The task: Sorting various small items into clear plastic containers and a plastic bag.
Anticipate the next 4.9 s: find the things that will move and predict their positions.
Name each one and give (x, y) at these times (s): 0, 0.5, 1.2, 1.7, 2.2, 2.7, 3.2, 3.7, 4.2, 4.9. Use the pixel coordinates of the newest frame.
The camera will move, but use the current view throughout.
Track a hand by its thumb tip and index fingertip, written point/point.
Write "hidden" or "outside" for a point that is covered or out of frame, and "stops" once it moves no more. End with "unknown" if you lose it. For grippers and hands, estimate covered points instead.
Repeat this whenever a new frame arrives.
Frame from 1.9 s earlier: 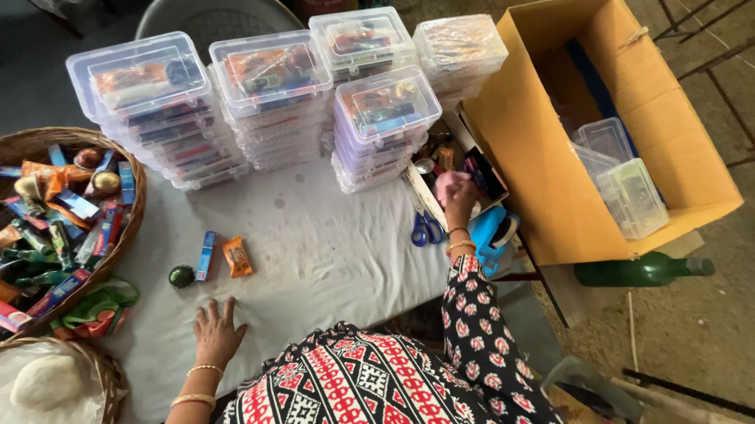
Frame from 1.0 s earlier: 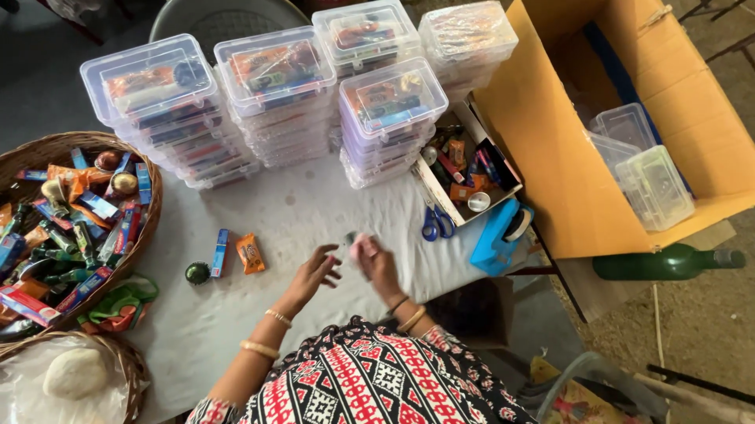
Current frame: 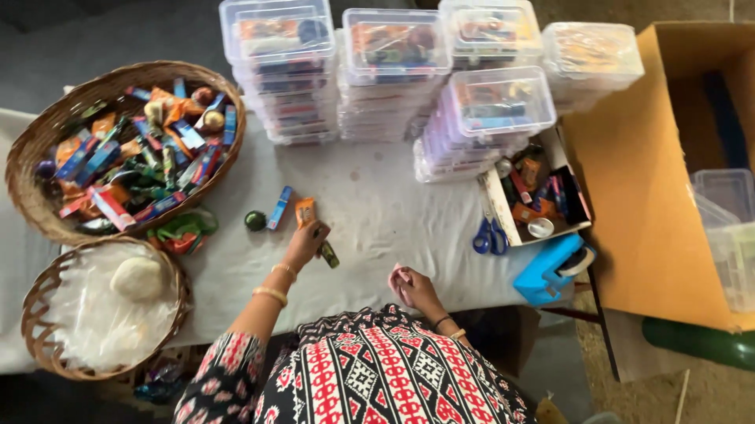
pink cloth: (398, 280) (388, 270) (354, 254) (358, 263) (371, 250) (308, 254) (163, 288) (174, 294) (173, 301) (169, 321)
small green bottle-shaped item: (328, 253) (336, 230) stops
small blue and red carton: (280, 207) (285, 210) (306, 211) stops
dark green foil ball: (255, 220) (257, 223) (288, 222) stops
small clear plastic bag: hidden hidden hidden hidden hidden hidden (130, 326) (131, 345) (130, 348) (61, 364)
round white stone: (138, 279) (138, 279) (138, 279) (138, 279) (138, 279) (138, 279) (141, 294) (146, 298) (135, 310) (148, 322)
left hand: (326, 229)/(326, 230) (293, 235)/(271, 210) (301, 282)/(274, 251) (255, 347)/(245, 324) (146, 320)/(113, 314) (139, 317)/(126, 320) (131, 324)/(112, 317) (116, 343)/(103, 335) (123, 345)/(111, 343) (78, 369)/(42, 364)
right hand: (398, 279)/(399, 271) (386, 270)/(390, 258) (351, 269)/(352, 238) (356, 269)/(352, 252) (368, 248)/(368, 236) (300, 239)/(302, 236) (170, 302)/(145, 278) (188, 308)/(147, 282) (178, 320)/(146, 286) (183, 329)/(145, 316)

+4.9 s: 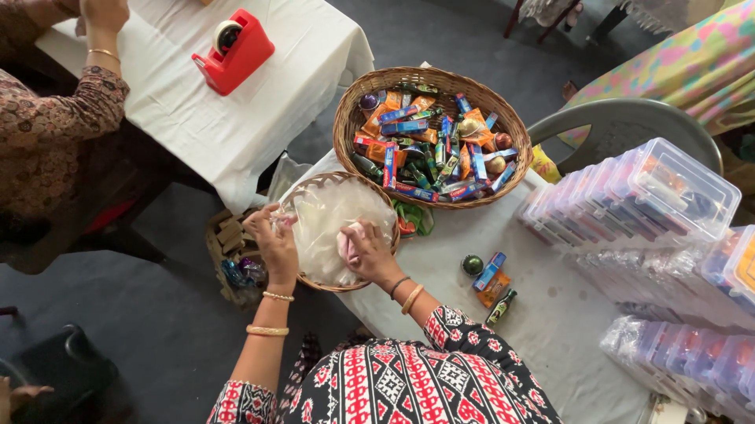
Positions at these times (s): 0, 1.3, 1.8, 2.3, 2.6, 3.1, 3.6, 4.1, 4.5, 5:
pink cloth: (347, 245) (543, 313) (568, 363) (519, 331) (514, 333) (564, 329) (571, 332) stops
small green bottle-shaped item: (500, 307) (500, 307) (500, 307) (500, 307) (500, 307) (500, 307) (500, 307) (500, 307) (508, 289) (517, 328)
small blue and red carton: (490, 271) (490, 271) (490, 271) (490, 271) (490, 271) (490, 271) (490, 271) (490, 271) (495, 251) (544, 283)
orange packet: (494, 289) (494, 289) (494, 289) (494, 289) (494, 289) (494, 289) (494, 289) (494, 289) (502, 269) (514, 283)
dark green foil ball: (472, 265) (472, 265) (472, 265) (472, 265) (472, 265) (472, 265) (472, 265) (472, 265) (470, 250) (521, 277)
small clear plastic bag: (283, 214) (517, 288) (516, 284) (508, 285) (499, 293) (461, 269) (463, 283) (447, 283) (429, 280) (449, 279)
round white stone: (352, 240) (383, 231) stops
left hand: (284, 226)/(278, 205) (522, 280)/(515, 276) (517, 263)/(515, 269) (513, 265)/(510, 252) (501, 284)/(488, 279) (453, 262)/(445, 269) (451, 270)/(446, 274) (425, 265)/(423, 270) (415, 268)/(412, 274) (437, 259)/(434, 265)
right hand: (345, 258)/(342, 229) (528, 302)/(527, 295) (574, 326)/(569, 322) (515, 317)/(513, 314) (511, 315)/(511, 323) (562, 322)/(596, 318) (481, 310)/(479, 306) (488, 296)/(494, 291) (458, 270)/(461, 243) (515, 289)/(529, 275)

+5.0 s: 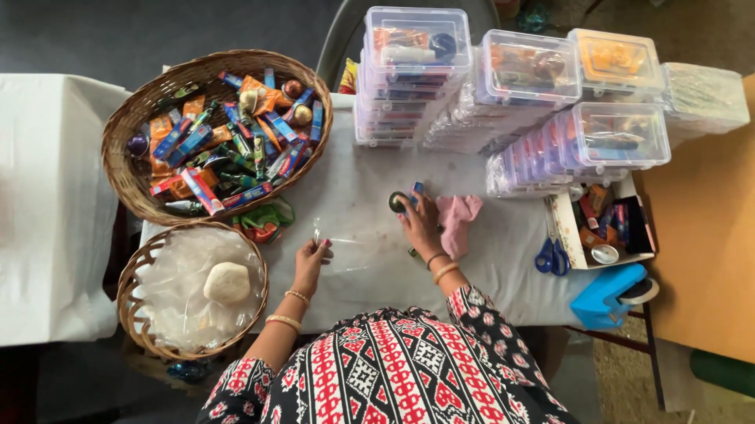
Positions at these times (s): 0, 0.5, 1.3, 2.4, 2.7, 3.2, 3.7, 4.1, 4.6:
small green bottle-shaped item: (415, 250) (421, 233) (421, 233) (400, 232) (397, 233) (372, 232) (356, 231) (348, 233) (344, 240)
orange packet: (395, 211) (413, 214) stops
small clear plastic bag: (349, 247) (360, 220) (360, 225) (359, 229) (358, 225) (359, 223) (354, 225) (352, 230) (348, 236)
left hand: (327, 240)/(329, 247) (344, 222)/(334, 217) (345, 245)/(350, 224) (353, 235)/(348, 235) (354, 235)/(349, 234) (352, 241)/(351, 235) (339, 251)/(331, 228) stops
right hand: (400, 216)/(400, 197) (382, 231)/(383, 229) (432, 244)/(433, 224) (402, 239)/(404, 228) (401, 242)/(401, 226) (388, 241)/(383, 228) (376, 230)/(373, 222) (368, 232)/(359, 225) (361, 241)/(355, 232)

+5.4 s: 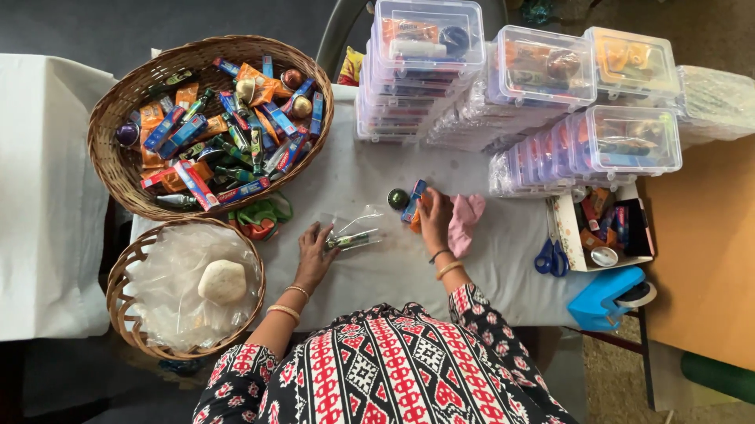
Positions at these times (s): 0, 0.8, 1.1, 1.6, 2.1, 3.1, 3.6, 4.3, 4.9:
small blue and red carton: (414, 200) (417, 203) (431, 194) (410, 220) (378, 227) (350, 234) stops
orange packet: (418, 217) (418, 217) (418, 217) (418, 217) (418, 217) (418, 217) (416, 221) (364, 219) (342, 209)
right hand: (417, 199)/(425, 190) (410, 201)/(427, 177) (435, 192)/(450, 168) (428, 221)/(426, 214) (395, 223)/(399, 215) (375, 234)/(368, 229) (409, 228)/(421, 215) (375, 220)/(384, 208) (373, 214)/(379, 190)

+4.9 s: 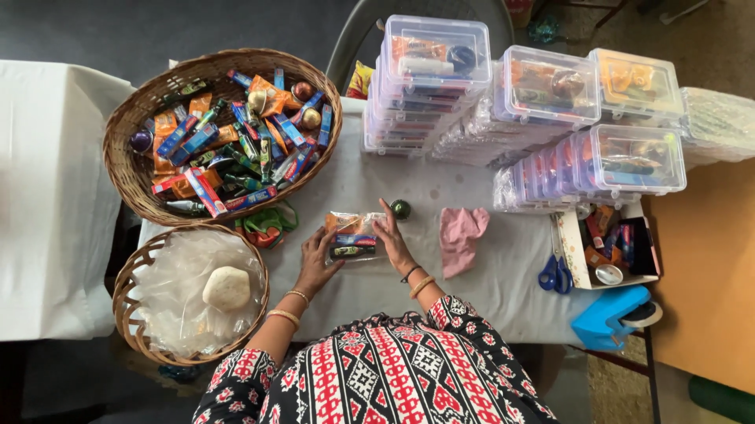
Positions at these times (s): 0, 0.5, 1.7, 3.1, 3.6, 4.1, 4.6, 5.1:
dark green foil ball: (400, 210) (403, 213) (375, 256) (366, 212) stops
small clear plastic bag: (356, 237) (361, 231) (351, 221) (352, 223) (351, 224) (352, 223) (358, 228) (358, 228)
left hand: (343, 264)/(334, 227) (342, 265)/(337, 230) (372, 261)/(371, 244) (334, 268)/(328, 237) (335, 269)/(329, 237) (337, 272)/(331, 237) (334, 271)/(333, 237) (331, 268)/(329, 235)
right hand: (375, 222)/(381, 199) (401, 218)/(408, 200) (370, 270)/(375, 245) (373, 218)/(378, 207) (380, 211)/(377, 208) (374, 221)/(378, 212) (384, 239)/(387, 221) (418, 271)/(420, 263)

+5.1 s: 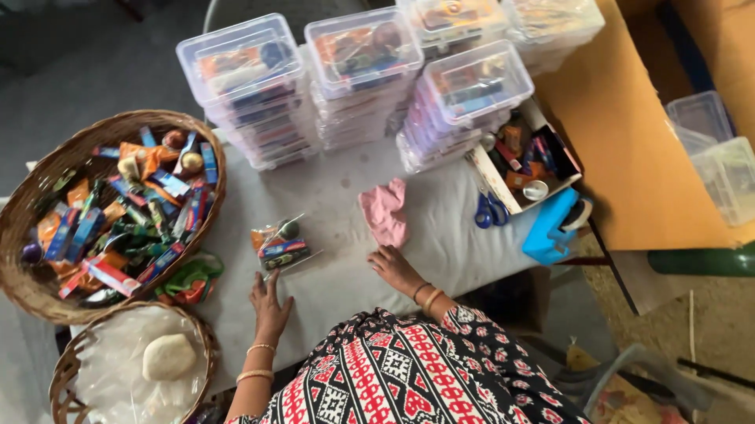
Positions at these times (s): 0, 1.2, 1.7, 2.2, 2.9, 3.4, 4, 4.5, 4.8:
pink cloth: (385, 212) (385, 212) (385, 212) (385, 212) (385, 212) (405, 238) (330, 279) (329, 273) (376, 255)
clear plastic lidded container: (729, 180) (717, 183) (718, 188) (752, 173) (376, 281) (347, 307) (344, 293) (345, 301) (338, 285)
left hand: (292, 299)/(276, 269) (281, 314)/(264, 282) (287, 315)/(267, 284) (291, 317)/(274, 288) (371, 295)/(358, 267) (331, 313)/(318, 300) (346, 301)/(331, 273) (346, 313)/(334, 281) (316, 304)/(303, 280)
right hand: (373, 269)/(371, 261) (727, 185)/outside (699, 185)/(754, 185) (715, 187)/(744, 191) (391, 295)/(385, 250) (405, 230)/(402, 221) (340, 296)/(325, 276) (334, 279)/(340, 272) (377, 248)/(373, 241)

